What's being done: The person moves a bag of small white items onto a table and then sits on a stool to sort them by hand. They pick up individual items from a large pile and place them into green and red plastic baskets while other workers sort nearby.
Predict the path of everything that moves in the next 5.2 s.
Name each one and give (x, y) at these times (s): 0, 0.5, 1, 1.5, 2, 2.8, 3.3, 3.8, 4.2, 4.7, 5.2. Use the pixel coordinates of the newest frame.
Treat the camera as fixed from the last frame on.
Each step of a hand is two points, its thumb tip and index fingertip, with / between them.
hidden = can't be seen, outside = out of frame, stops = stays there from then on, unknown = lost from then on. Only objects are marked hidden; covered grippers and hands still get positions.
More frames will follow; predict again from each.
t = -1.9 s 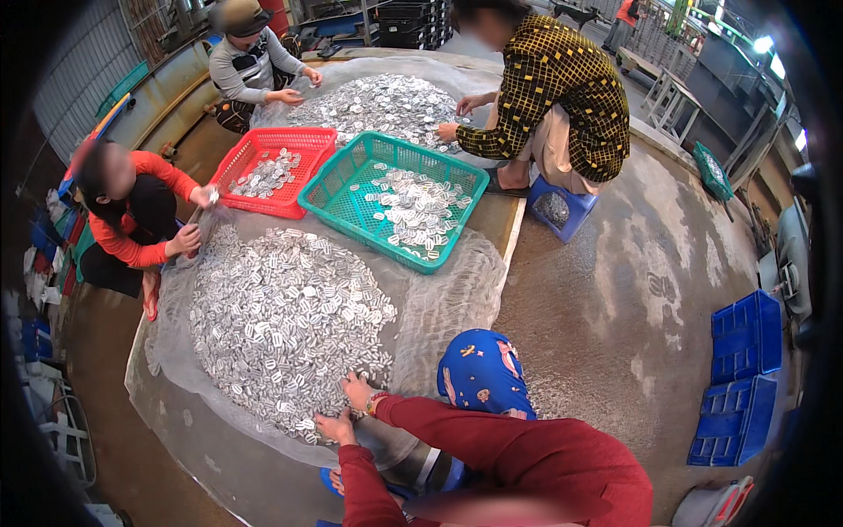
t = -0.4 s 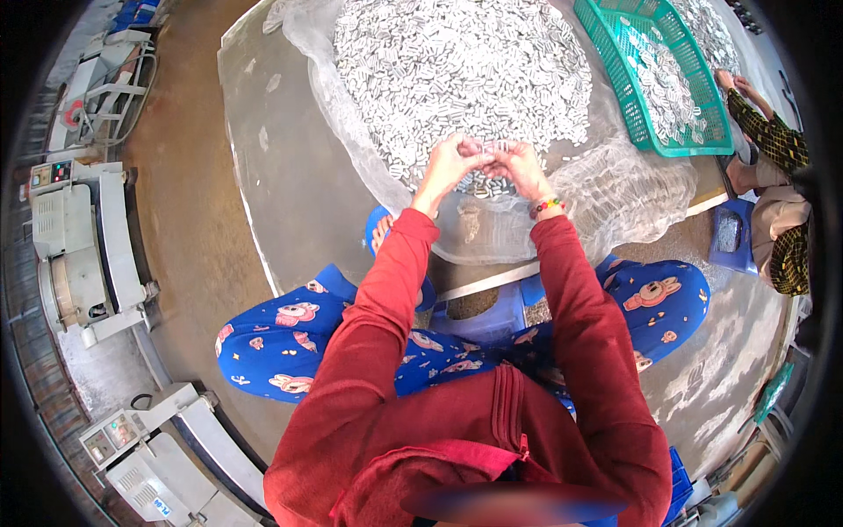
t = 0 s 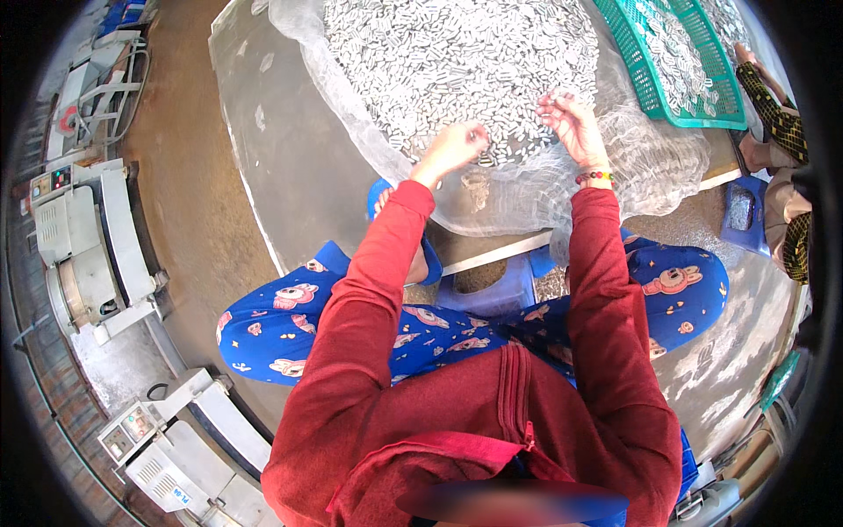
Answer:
handful of small silvery-white slotted pieces: (564, 124) (514, 128) (562, 127) (523, 135) (532, 133) (528, 123) (515, 132) (495, 149) (503, 140) (518, 132) (517, 130)
left hand: (476, 142)/(476, 137) (476, 158)/(470, 152) (454, 128)/(441, 114) (448, 112)/(447, 116) (470, 141)/(455, 140) (459, 127)/(451, 125) (453, 119)/(445, 126) (459, 139)/(452, 136) (465, 165)/(457, 151) (465, 154)/(459, 144) (461, 158)/(459, 145)
right hand: (562, 97)/(547, 96) (516, 105)/(505, 96) (556, 99)/(547, 91) (512, 134)/(519, 123) (524, 121)/(526, 119) (513, 117)/(509, 103) (508, 127)/(502, 95) (477, 145)/(488, 124) (490, 140)/(495, 134) (518, 104)/(508, 110) (518, 110)/(508, 97)

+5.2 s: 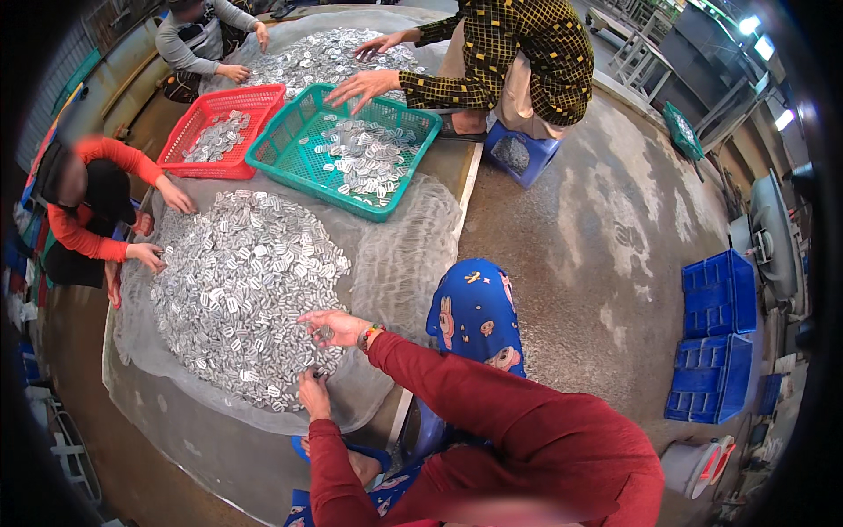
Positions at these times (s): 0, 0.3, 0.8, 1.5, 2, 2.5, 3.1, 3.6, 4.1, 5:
handful of small silvery-white slotted pieces: (324, 333) (327, 342) (312, 334) (337, 319) (298, 321) (337, 320) (344, 316) (325, 326) (332, 313) (342, 182)
left hand: (323, 377)/(314, 371) (288, 362)/(282, 363) (301, 339)/(299, 328) (302, 378)/(292, 370) (320, 368)/(303, 363) (292, 351)/(283, 339) (305, 358)/(298, 368) (307, 359)/(296, 362) (319, 363)/(312, 367) (295, 326)/(285, 316)
right hand: (311, 322)/(300, 319) (316, 340)/(303, 332) (304, 306)/(294, 316) (314, 312)/(310, 314) (286, 330)/(283, 308) (316, 328)/(320, 324) (326, 306)/(317, 311) (313, 335)/(307, 328) (320, 309)/(318, 308) (371, 179)/(345, 182)

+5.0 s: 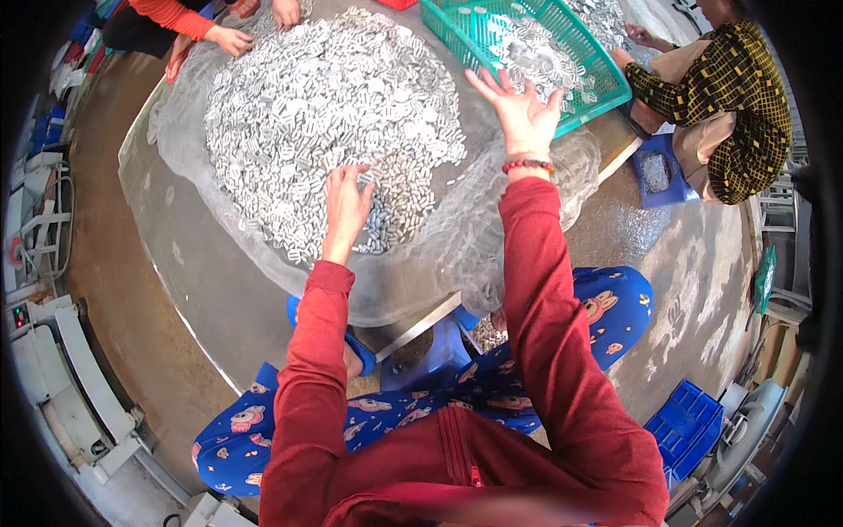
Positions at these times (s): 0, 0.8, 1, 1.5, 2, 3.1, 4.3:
left hand: (370, 185)/(365, 169) (313, 203)/(320, 211) (307, 199)/(313, 218) (305, 195)/(316, 216) (363, 209)/(352, 166) (345, 216)/(324, 211) (320, 190)/(305, 181)
right hand: (555, 97)/(519, 78) (532, 85)/(530, 82) (527, 95)/(525, 93) (531, 89)/(531, 86) (381, 118)/(402, 82) (382, 201)/(387, 171) (327, 190)/(331, 180)

